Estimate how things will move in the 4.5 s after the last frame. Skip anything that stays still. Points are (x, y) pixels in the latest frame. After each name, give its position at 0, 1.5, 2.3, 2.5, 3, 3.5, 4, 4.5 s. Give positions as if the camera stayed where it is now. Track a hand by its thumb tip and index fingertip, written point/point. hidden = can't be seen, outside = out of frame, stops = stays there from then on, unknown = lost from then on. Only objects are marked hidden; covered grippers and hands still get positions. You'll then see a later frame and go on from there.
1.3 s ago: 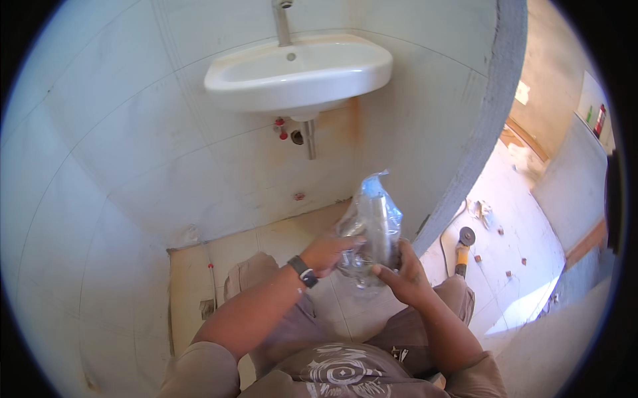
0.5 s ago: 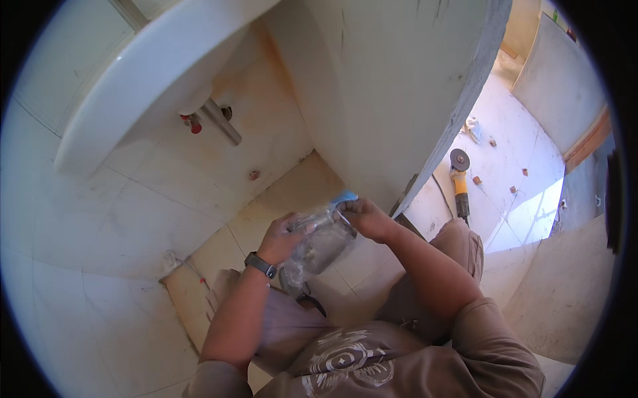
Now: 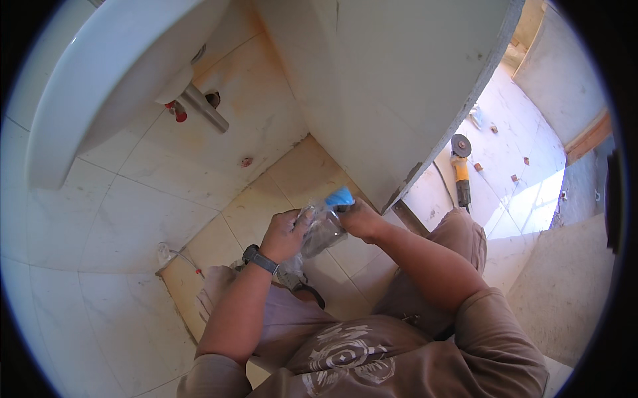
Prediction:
clear plastic bag with blue header: (317, 229) (289, 210) (301, 224) (312, 230) (310, 200) (293, 209) (247, 189) (256, 169)
long chrome elbow pipe: hidden hidden (315, 248) (313, 251) (306, 211) (302, 211) (333, 197) (323, 205)
round chrome flange ring: hidden hidden hidden hidden (264, 187) (271, 189) (281, 170) hidden
left hand: (313, 214)/(311, 218) (264, 203)/(272, 200) (288, 209)/(296, 210) (303, 216)/(304, 221) (252, 193)/(258, 196) (230, 191)/(231, 190) (181, 199)/(178, 188) (200, 132)/(203, 113)
right hand: (329, 217)/(330, 218) (360, 223)/(357, 213) (328, 235)/(330, 229) (324, 245)/(325, 242) (338, 218)/(335, 208) (341, 223)/(334, 208) (345, 209)/(343, 187) (339, 218)/(335, 199)

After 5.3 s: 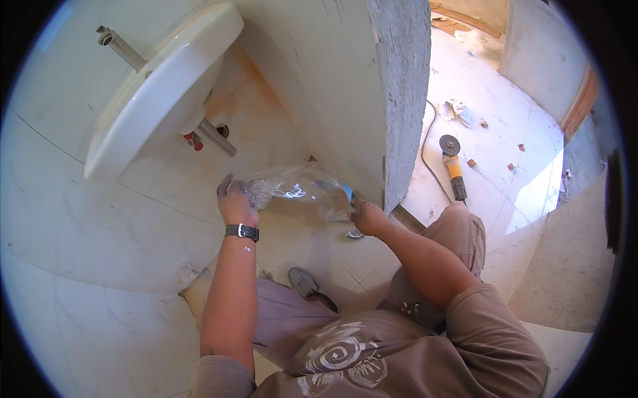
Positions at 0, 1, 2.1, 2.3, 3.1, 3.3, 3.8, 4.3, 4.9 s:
clear plastic bag with blue header: (299, 189) (329, 227) (495, 135) stops
long chrome elbow pipe: hidden (285, 229) (273, 227) (275, 230) (268, 210) (273, 191) (281, 197) (288, 201) (311, 193)
clear plastic sleeve: hidden (286, 231) (275, 230) (276, 233) (268, 210) (273, 191) (281, 193) (288, 198) (311, 193)
left hand: (237, 180)/(230, 172) (293, 228)/(304, 225) (286, 230)/(289, 224) (285, 232)/(291, 226) (256, 191)/(283, 206) (269, 174)/(283, 186) (278, 182)/(291, 195) (278, 188)/(296, 202) (317, 213)/(322, 212)
right hand: (349, 215)/(357, 209) (361, 252)/(363, 241) outside unknown

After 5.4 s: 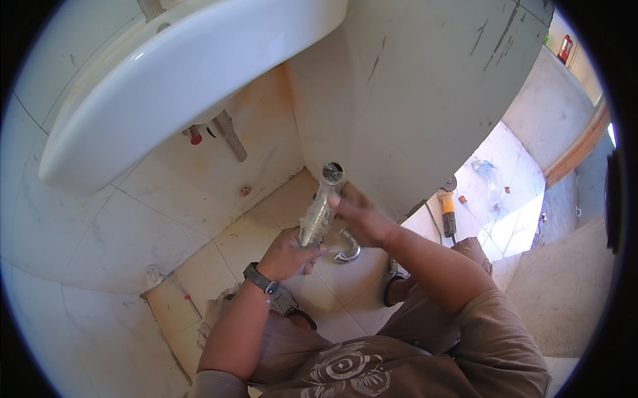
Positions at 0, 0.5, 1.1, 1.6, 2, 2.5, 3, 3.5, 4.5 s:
long chrome elbow pipe: (319, 209) (313, 216) (332, 177) (326, 222) (300, 237) (262, 252) (241, 237) (311, 203) (332, 282)
clear plastic sleeve: (316, 217) (312, 219) (294, 212) (311, 237) (328, 263) (500, 181) hidden hidden hidden
left hand: (326, 248)/(321, 245) (316, 238)/(306, 217) (280, 248)/(271, 235) (313, 233)/(283, 205) (309, 227)/(306, 225) (278, 222)/(283, 201) (294, 224)/(284, 207) (302, 277)/(304, 264) (282, 257)/(280, 246)
right hand: (333, 192)/(320, 193) (329, 194)/(334, 188) (379, 171)/(388, 128) (321, 230)/(319, 195) (336, 255)/(333, 239) (505, 195)/(523, 174) (315, 266)/(312, 243) (338, 201)/(339, 190) (373, 282)/(370, 273)

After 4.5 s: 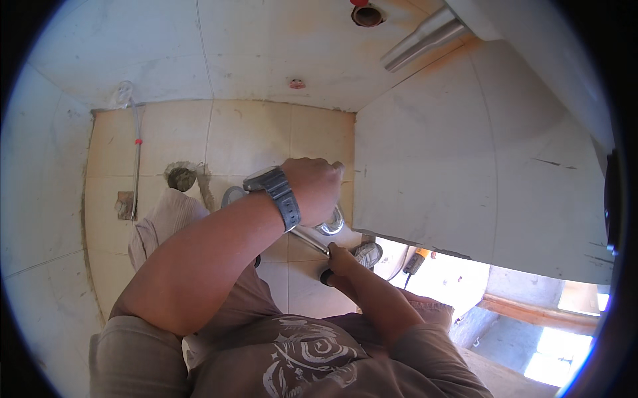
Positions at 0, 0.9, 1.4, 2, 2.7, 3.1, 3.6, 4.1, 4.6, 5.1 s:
round chrome flange ring: hidden hidden (351, 218) (387, 206) (375, 199) (368, 203) (366, 206) (366, 204) (366, 202) (365, 211)
left hand: (319, 196)/(322, 181) (328, 219)/(329, 198) outside/(510, 373) (408, 225)/(401, 208) (384, 227)/(390, 202) (380, 233)/(383, 206) (379, 234)/(379, 210) (380, 233)/(382, 209) (381, 232)/(384, 202) (378, 238)/(383, 205)
right hand: (330, 260)/(332, 250) (315, 225)/(320, 220) (355, 222)/(361, 217) (419, 222)/(418, 204) (391, 214)/(396, 212) (384, 217)/(389, 219) (382, 218)/(387, 223) (381, 215)/(392, 216) (385, 218)/(389, 211) (387, 224)/(391, 222)

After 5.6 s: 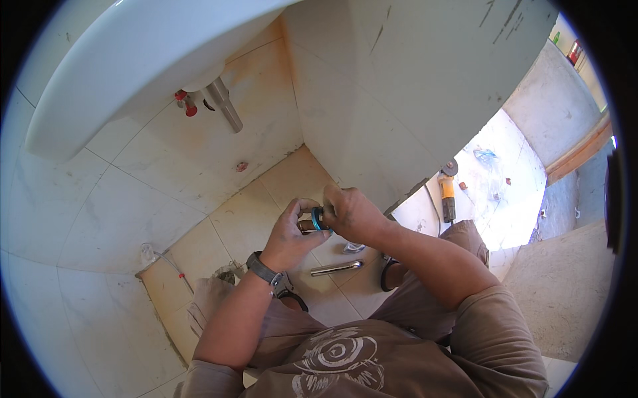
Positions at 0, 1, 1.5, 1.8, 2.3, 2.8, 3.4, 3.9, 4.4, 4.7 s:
round chrome flange ring: (317, 219) (309, 221) (311, 223) (309, 225) (311, 225) (307, 223) (306, 225) (310, 224) (305, 221) (302, 216)
left hand: (328, 232)/(320, 208) (317, 221)/(317, 211) (320, 225)/(317, 217) (315, 222)/(312, 215) (315, 221)/(309, 217) (311, 216)/(304, 210) (309, 216)/(304, 212) (311, 217)/(303, 212) (308, 218)/(301, 210) (305, 213)/(302, 204)
right hand: (324, 212)/(333, 204) (325, 220)/(329, 217) (325, 221)/(332, 215) (322, 219)/(327, 210) (325, 220)/(325, 212) (321, 220)/(317, 203) (322, 220)/(325, 215) (325, 219)/(326, 213) (320, 227)/(328, 220) (320, 236)/(324, 232)

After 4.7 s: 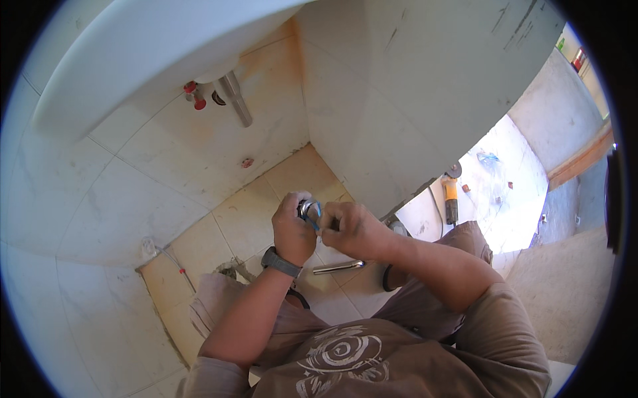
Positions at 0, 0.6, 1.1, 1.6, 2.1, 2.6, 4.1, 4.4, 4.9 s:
round chrome flange ring: (309, 212) (323, 217) (323, 225) (326, 223) (313, 209) (316, 211) (303, 207) (295, 202) (307, 209)
blue protective film: (315, 225) (331, 204) (333, 212) (327, 210) (320, 207) (319, 215) (319, 217) (325, 201) (337, 202)
left hand: (312, 210)/(310, 200) (335, 228)/(329, 214) (316, 221)/(314, 201) (321, 221)/(317, 209) (308, 203)/(310, 199) (316, 206)/(323, 194) (309, 200)/(313, 196) (299, 195)/(303, 191) (310, 200)/(309, 195)
right hand: (327, 232)/(332, 229) (344, 195)/(333, 195) (333, 212)/(325, 208) (329, 212)/(331, 214) (334, 209)/(333, 211) (333, 217)/(328, 209) (343, 225)/(336, 218) (345, 197)/(341, 196) (323, 213)/(332, 216)

